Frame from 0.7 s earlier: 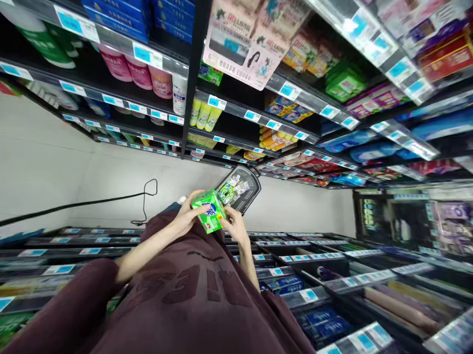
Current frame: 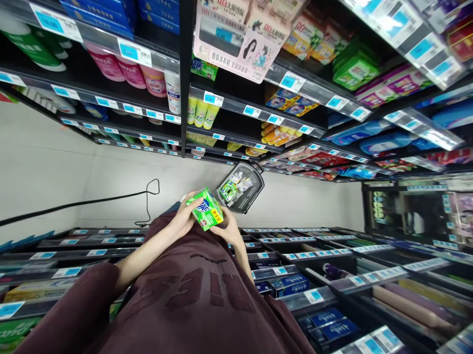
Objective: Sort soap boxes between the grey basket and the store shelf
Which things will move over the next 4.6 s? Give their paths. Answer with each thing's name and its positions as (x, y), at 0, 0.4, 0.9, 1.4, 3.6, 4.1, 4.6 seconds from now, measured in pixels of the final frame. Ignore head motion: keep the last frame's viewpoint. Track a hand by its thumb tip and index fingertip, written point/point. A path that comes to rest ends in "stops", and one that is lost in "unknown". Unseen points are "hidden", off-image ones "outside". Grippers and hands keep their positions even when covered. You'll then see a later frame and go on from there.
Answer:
green soap pack: (206, 209) (223, 198) (238, 190) (258, 116) hidden hidden hidden
left hand: (204, 198)/(200, 194) (225, 194)/(218, 187) (242, 185)/(234, 179) (229, 192)/(227, 191) (211, 202)/(211, 202) (215, 211)/(213, 209) (224, 208)/(220, 205)
right hand: (210, 228)/(214, 209) (226, 210)/(229, 200) (243, 200)/(245, 184) (261, 124)/(259, 113) (255, 118)/(259, 109) unknown

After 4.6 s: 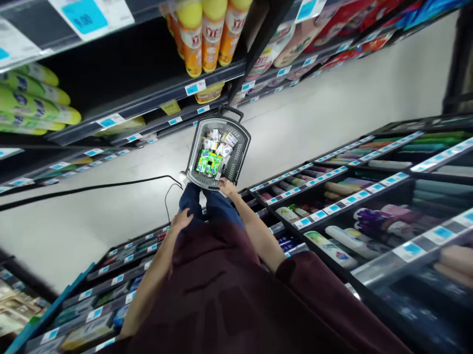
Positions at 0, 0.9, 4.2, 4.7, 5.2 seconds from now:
green soap pack: (214, 166) (217, 161) hidden (191, 257) (231, 294)
left hand: (192, 214)/(190, 208) (191, 202)/(186, 191) unknown

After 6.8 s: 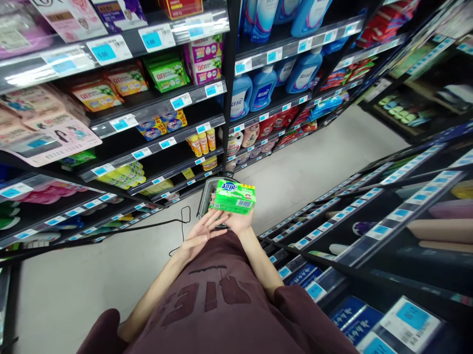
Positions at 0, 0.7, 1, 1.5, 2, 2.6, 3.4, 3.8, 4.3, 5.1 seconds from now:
left hand: (207, 238)/(216, 210) (203, 238)/(213, 210) (203, 238)/(212, 209) (202, 238)/(211, 210) (201, 238)/(212, 210) (201, 236)/(212, 210) (195, 237)/(190, 230) (186, 233)/(181, 227) (186, 235)/(180, 229) (189, 233)/(189, 235)

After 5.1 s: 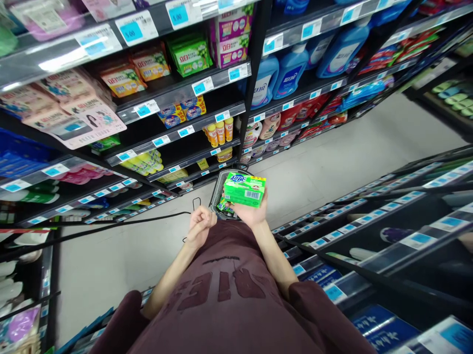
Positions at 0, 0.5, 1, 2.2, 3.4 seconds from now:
green soap pack: (245, 190) (244, 189) (245, 189) (246, 188) (233, 214)
left hand: (208, 220)/(207, 222) (214, 221)/(213, 222) (210, 218)/(207, 222) (197, 218)/(192, 219) (202, 216)/(199, 214)
right hand: (265, 184)/(236, 180) (266, 184)/(236, 179) (266, 184)/(237, 179) (267, 182)/(237, 179) (256, 211)/(224, 193)

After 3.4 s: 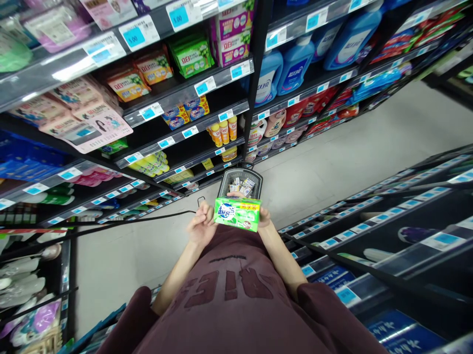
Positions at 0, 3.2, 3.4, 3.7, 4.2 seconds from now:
green soap pack: (237, 213) (221, 212) (218, 211) (216, 212) (230, 207)
left hand: (207, 216)/(204, 214) (234, 234)/(189, 208) unknown
right hand: (261, 210)/(228, 193) (238, 222)/(225, 197) (239, 226)/(229, 197) (230, 228)/(233, 193) (241, 201)/(234, 193)

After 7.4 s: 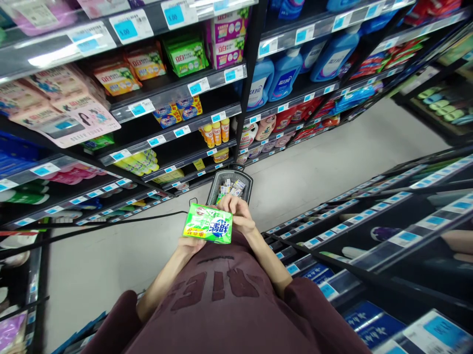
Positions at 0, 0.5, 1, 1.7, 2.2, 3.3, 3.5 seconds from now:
green soap pack: (208, 224) (207, 225) (201, 215) (195, 217) (195, 215) (223, 201) (217, 201)
right hand: (232, 220)/(235, 215) (231, 220)/(233, 214) (206, 236)/(212, 202) (209, 227)/(206, 222) (202, 236)/(208, 193) (228, 195)/(229, 190) (221, 197)/(223, 191)

